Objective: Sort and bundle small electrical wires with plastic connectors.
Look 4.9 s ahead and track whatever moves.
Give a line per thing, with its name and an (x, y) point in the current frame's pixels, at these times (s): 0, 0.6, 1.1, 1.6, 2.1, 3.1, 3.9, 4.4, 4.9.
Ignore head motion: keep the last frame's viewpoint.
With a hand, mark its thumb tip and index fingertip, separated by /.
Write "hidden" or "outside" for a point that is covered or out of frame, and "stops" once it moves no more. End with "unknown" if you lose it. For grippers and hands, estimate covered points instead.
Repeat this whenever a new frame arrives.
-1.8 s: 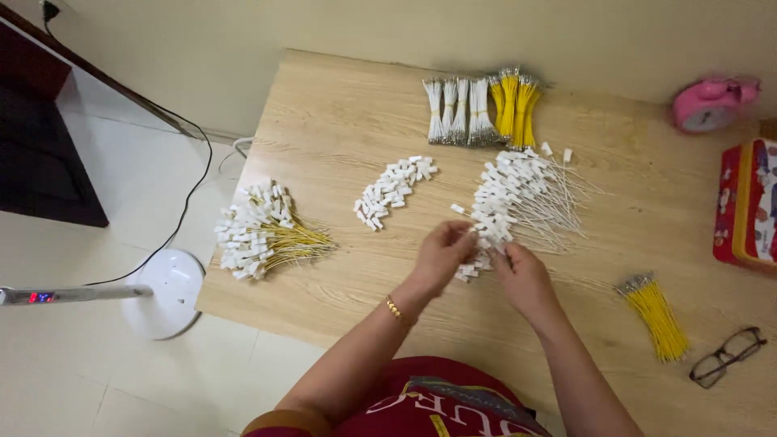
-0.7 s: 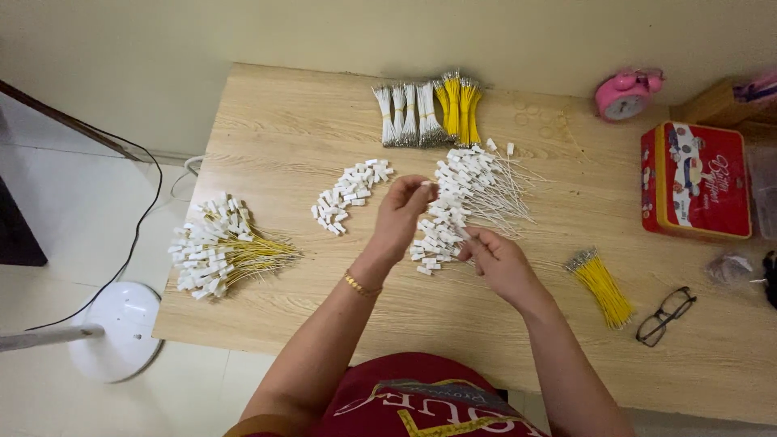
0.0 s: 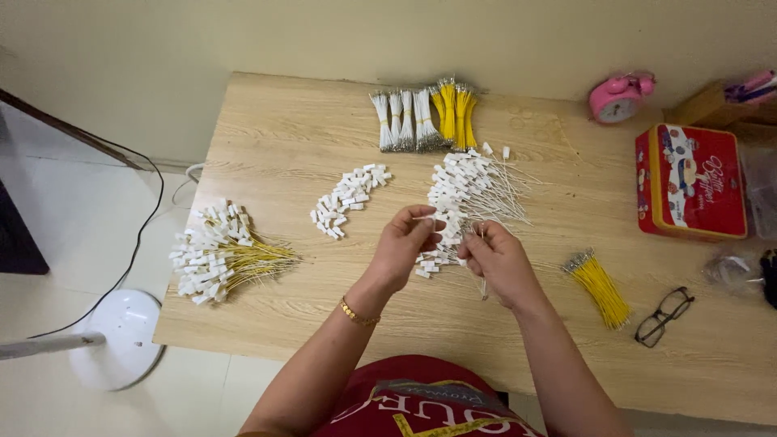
white plastic connector: (431, 217) (449, 227) (444, 223) (443, 224) (446, 226) (445, 238) (446, 238) hidden hidden
left hand: (428, 220)/(430, 209) (440, 224)/(439, 215) (434, 221)/(438, 207) (436, 223)/(438, 210) (439, 226)/(439, 213) (438, 237)/(436, 229) (440, 237)/(438, 229) (347, 242)/(331, 235) (354, 248)/(348, 233)
right hand: (470, 235)/(466, 233) (463, 242)/(466, 235) (467, 239)/(465, 236) (464, 238)/(463, 242) (471, 236)/(474, 247) (455, 246)/(456, 253) (456, 246)/(458, 254) (472, 242)/(463, 235) (461, 242)/(461, 256)

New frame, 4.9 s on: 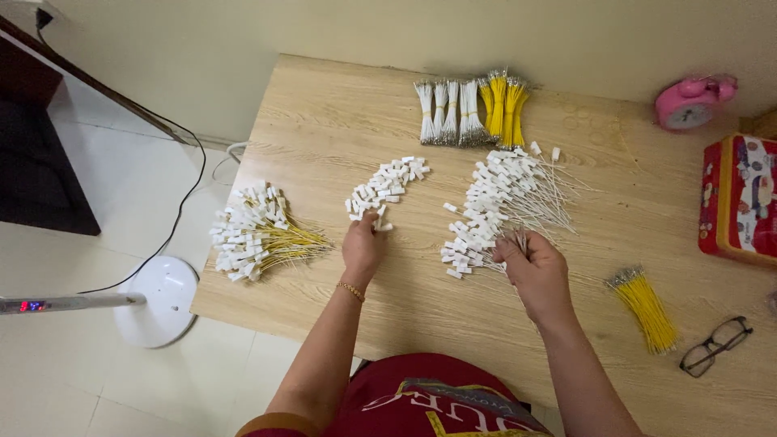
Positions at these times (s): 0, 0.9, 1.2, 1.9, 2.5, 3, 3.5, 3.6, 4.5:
small bunch of white wires: (520, 243) (520, 235) (523, 235) (523, 240) (520, 235) (509, 236) (495, 248) (502, 243) (525, 243)
white plastic connector: hidden (392, 230) (392, 230) (392, 230) (392, 230) (392, 230) (392, 230) (402, 230) (486, 233)
left hand: (384, 234)/(378, 218) (483, 235)/(494, 220) (471, 220)/(479, 217) (473, 218)/(478, 205) (479, 226)/(477, 211) (483, 231)/(477, 219) (405, 228)/(385, 219) (402, 236)/(381, 226) (470, 222)/(480, 222)
right hand: (500, 239)/(498, 253) (498, 236)/(493, 233) (507, 235)/(498, 235) (504, 236)/(500, 245) (507, 239)/(504, 243) (497, 239)/(498, 239) (488, 251)/(490, 261) (496, 246)/(490, 247) (502, 248)/(505, 244)

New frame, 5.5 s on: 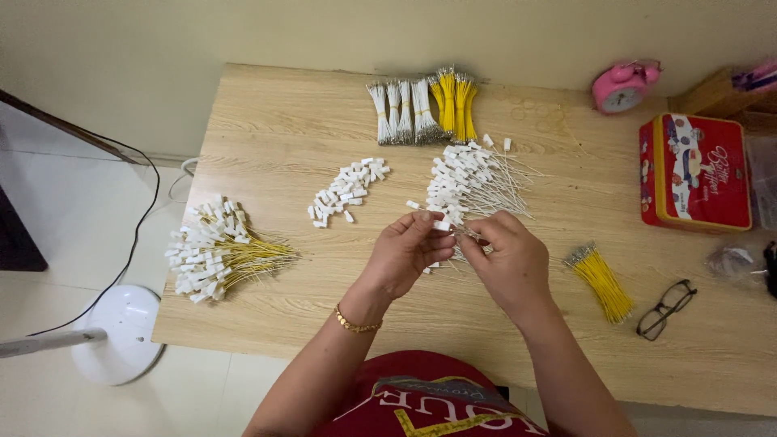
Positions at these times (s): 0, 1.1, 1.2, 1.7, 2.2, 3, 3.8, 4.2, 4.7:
small bunch of white wires: (478, 239) (461, 245) (460, 246) (478, 237) (483, 234) (476, 238) (465, 236) (457, 249) (478, 236)
white plastic connector: (348, 216) (348, 216) (351, 217) (360, 223) (443, 230) (443, 228) (444, 231) hidden hidden
left hand: (424, 213)/(438, 217) (418, 222)/(406, 220) (380, 219)/(363, 215) (366, 228)/(359, 223) (441, 229)/(442, 219) (435, 229)/(440, 216) (435, 232)/(438, 219) (363, 228)/(340, 220) (327, 236)/(314, 232)
right hand: (465, 239)/(466, 236) (453, 253)/(462, 258) (453, 251)/(455, 260) (474, 231)/(469, 235) (460, 238)/(460, 229) (463, 242)/(463, 238) (454, 239)/(454, 237) (452, 255)/(452, 255) (474, 238)/(469, 234)

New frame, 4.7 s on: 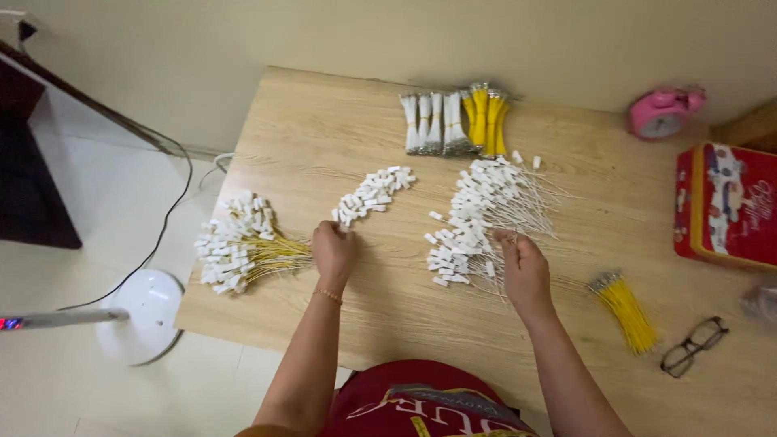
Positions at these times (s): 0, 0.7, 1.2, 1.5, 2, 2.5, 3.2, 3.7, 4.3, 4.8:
small bunch of white wires: (505, 243) (515, 244) (504, 249) (502, 248) (499, 248) (483, 251) (494, 250) (504, 251) (516, 245) (513, 250)
white plastic connector: hidden hidden hidden hidden hidden hidden hidden hidden (482, 251) (469, 237)
left hand: (351, 234)/(338, 230) (463, 229)/(471, 215) (457, 219)/(463, 220) (463, 222)/(466, 224) (466, 227)/(464, 231) (462, 241)/(459, 238) (341, 223)/(339, 218) (466, 236)/(466, 228) (477, 233)/(481, 230) (457, 220)/(466, 226)
right hand: (501, 244)/(495, 240) (496, 241)/(490, 236) (493, 251)/(489, 244) (497, 252)/(489, 243) (491, 248)/(489, 247) (481, 258)/(480, 258) (486, 254)/(487, 249) (488, 250)/(486, 246) (500, 252)/(497, 244) (498, 256)/(494, 255)

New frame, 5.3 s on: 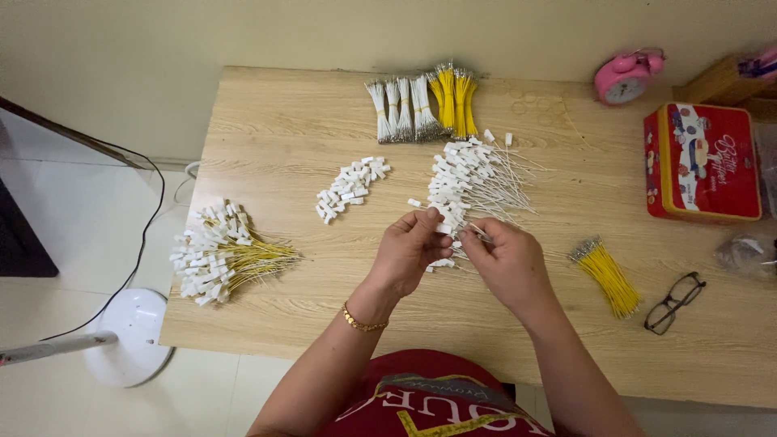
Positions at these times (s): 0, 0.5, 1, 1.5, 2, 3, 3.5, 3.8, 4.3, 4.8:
small bunch of white wires: (478, 231) (466, 230) (466, 247) (471, 238) (470, 234) (471, 237) (460, 249) (468, 252) (459, 240) (468, 239)
white plastic connector: hidden hidden hidden hidden (420, 223) (444, 234) hidden hidden hidden hidden
white plastic connector: hidden hidden hidden hidden hidden hidden hidden hidden (394, 215) (440, 223)
left hand: (432, 208)/(439, 221) (432, 211)/(437, 225) (359, 216)/(349, 209) (342, 224)/(335, 217) (422, 232)/(420, 210) (433, 230)/(439, 222) (424, 235)/(417, 222) (343, 229)/(328, 225) (395, 221)/(395, 207) (434, 227)/(434, 212)
right hand: (464, 239)/(461, 238) (459, 238)/(459, 240) (466, 258)/(460, 256) (468, 246)/(470, 244) (452, 241)/(451, 237) (464, 246)/(459, 242) (457, 258)/(456, 255) (471, 261)/(468, 259) (455, 244)/(450, 240) (467, 243)/(464, 238)

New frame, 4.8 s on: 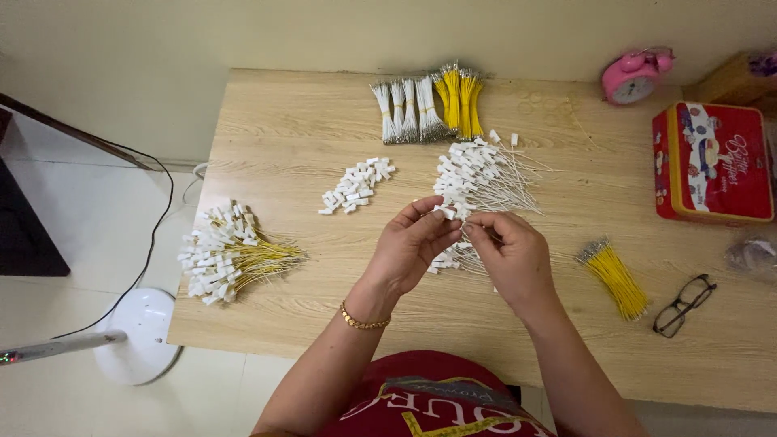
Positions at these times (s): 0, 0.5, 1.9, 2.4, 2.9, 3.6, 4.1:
pile of loose white connectors: (357, 185) (357, 185) (365, 185) (350, 199) (353, 191) stops
left hand: (438, 214)/(439, 200) (446, 220)/(445, 206) (393, 207)/(373, 176) (388, 189)/(389, 173) (454, 237)/(453, 211) (428, 259)/(416, 230) (456, 245)/(441, 215)
right hand: (470, 230)/(467, 225) (471, 233)/(471, 230) (478, 256)/(472, 246) (586, 252)/(587, 248) (503, 285)/(514, 297) (499, 286)/(507, 299) (495, 297)/(505, 295)

